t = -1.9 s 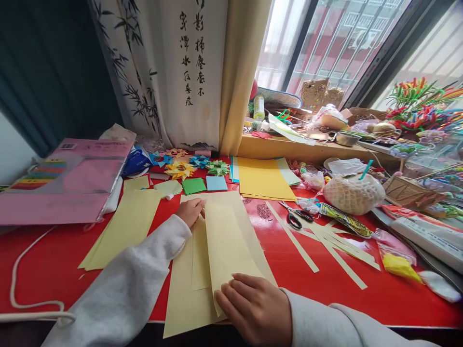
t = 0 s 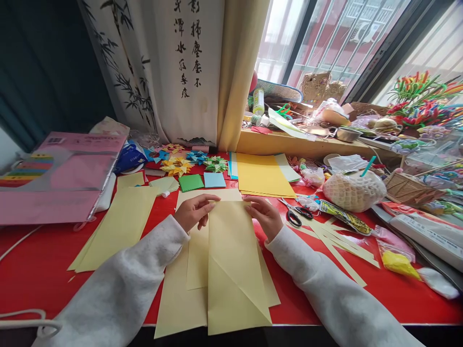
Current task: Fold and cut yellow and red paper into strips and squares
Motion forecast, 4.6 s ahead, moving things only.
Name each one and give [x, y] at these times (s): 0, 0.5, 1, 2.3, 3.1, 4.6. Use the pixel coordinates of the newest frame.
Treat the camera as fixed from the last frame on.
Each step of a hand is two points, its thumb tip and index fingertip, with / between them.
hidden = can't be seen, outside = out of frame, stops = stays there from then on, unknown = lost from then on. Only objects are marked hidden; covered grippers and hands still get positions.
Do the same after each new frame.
creased pale yellow paper rectangle: [234, 260] [236, 261] [228, 257] [220, 272] [232, 274] [226, 279]
left hand: [216, 204]/[220, 200] [216, 205]/[219, 201] [212, 201]/[215, 198] [212, 204]/[218, 205] [222, 216]/[232, 213] [222, 217]/[232, 215]
right hand: [249, 208]/[245, 201] [252, 206]/[252, 200] [251, 206]/[244, 201] [247, 211]/[239, 213] [244, 214]/[235, 213] [245, 216]/[235, 216]

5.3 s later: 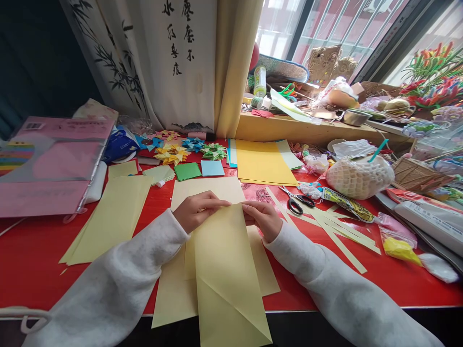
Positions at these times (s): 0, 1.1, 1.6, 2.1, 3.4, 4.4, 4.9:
creased pale yellow paper rectangle: [226, 270] [231, 266] [234, 266] [243, 263] [255, 264] [250, 246] [251, 246]
left hand: [217, 209]/[231, 205] [220, 206]/[225, 201] [220, 207]/[226, 201] [218, 207]/[227, 205] [211, 257]/[233, 258] [227, 282]/[244, 273] [236, 323]/[259, 309]
right hand: [243, 205]/[233, 205] [245, 203]/[239, 204] [247, 202]/[241, 203] [247, 200]/[243, 203] [246, 203]/[244, 207] [247, 193]/[244, 197] [247, 193]/[244, 197]

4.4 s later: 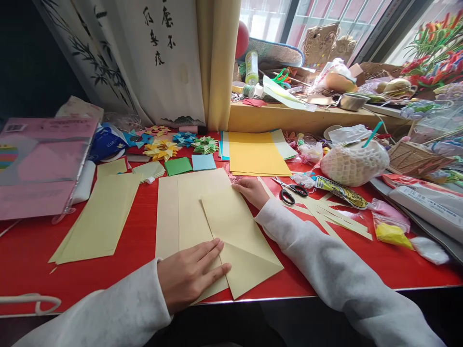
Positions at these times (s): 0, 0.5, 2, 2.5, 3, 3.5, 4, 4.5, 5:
creased pale yellow paper rectangle: [237, 238] [238, 238] [222, 184] [228, 204] [225, 235] [226, 243] stops
left hand: [212, 274]/[230, 265] [218, 312]/[242, 298] [171, 172]/[188, 192] [211, 217]/[200, 241] [201, 190]/[201, 188] [204, 191]/[207, 191] stops
right hand: [236, 186]/[233, 190] [235, 186]/[233, 190] [257, 167]/[239, 173] [239, 187]/[244, 168] [229, 195]/[222, 190] [232, 192]/[226, 192] [234, 191]/[228, 193] [235, 190]/[232, 197] [235, 190]/[228, 192]

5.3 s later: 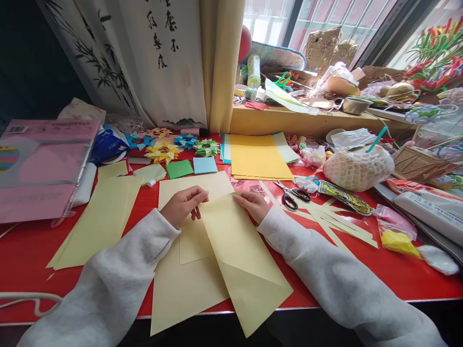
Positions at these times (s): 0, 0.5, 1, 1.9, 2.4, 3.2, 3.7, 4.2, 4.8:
creased pale yellow paper rectangle: [239, 256] [237, 257] [233, 256] [238, 251] [233, 248] [232, 243] [225, 238] [233, 207] [266, 151]
left hand: [208, 194]/[208, 201] [209, 203]/[203, 209] [209, 202]/[200, 206] [208, 201]/[204, 203] [207, 197]/[205, 200] [208, 197]/[206, 198] [208, 197]/[209, 199] [212, 206]/[212, 207] [207, 202]/[205, 208]
right hand: [237, 197]/[230, 199] [236, 198]/[231, 203] [235, 199]/[230, 204] [238, 195]/[232, 197] [238, 194]/[238, 201] [221, 186]/[219, 181] [210, 178]/[211, 182] [237, 148]/[238, 153] [302, 93]/[289, 99]

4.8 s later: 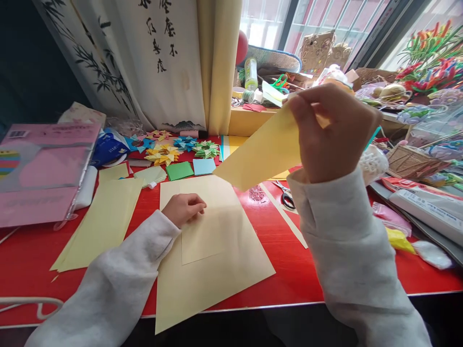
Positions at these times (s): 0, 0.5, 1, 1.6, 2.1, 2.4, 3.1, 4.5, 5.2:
creased pale yellow paper rectangle: [264, 152] [203, 198] [210, 220] [214, 225] [219, 246] [216, 245] [221, 214] [213, 218] [200, 240]
left hand: [207, 203]/[205, 208] [200, 196]/[202, 190] [193, 185]/[198, 182] [187, 182]/[192, 180] [202, 194]/[207, 192] [204, 196]/[207, 196] [207, 201]/[213, 199] [183, 184]/[185, 182] [194, 199]/[194, 194]
right hand: [296, 99]/[285, 104] [184, 223]/[197, 223] [218, 178]/[217, 181] [222, 174]/[221, 174] [202, 186]/[203, 189] [207, 180]/[209, 183] [235, 153]/[236, 157] [216, 166]/[216, 169] [196, 191]/[199, 196]

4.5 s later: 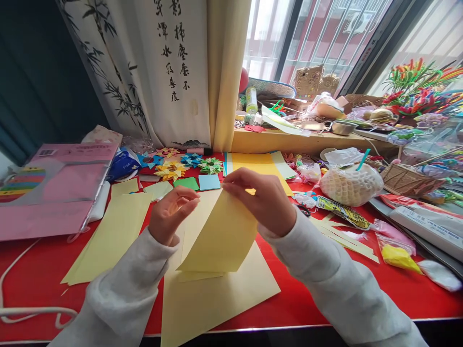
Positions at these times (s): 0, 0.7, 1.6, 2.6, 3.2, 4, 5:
creased pale yellow paper rectangle: [223, 232] [210, 253] [220, 237] [238, 210] [276, 176] [259, 199] [298, 183]
left hand: [196, 201]/[196, 199] [205, 215]/[205, 210] [209, 218]/[208, 217] [212, 222]/[214, 219] [207, 210]/[209, 207] [275, 163]/[277, 166] [257, 200]/[258, 203]
right hand: [226, 186]/[225, 188] [208, 208]/[210, 212] [220, 192]/[221, 196] [253, 162]/[252, 166] [320, 125]/[317, 127] [278, 154]/[273, 154] [350, 117]/[342, 116]

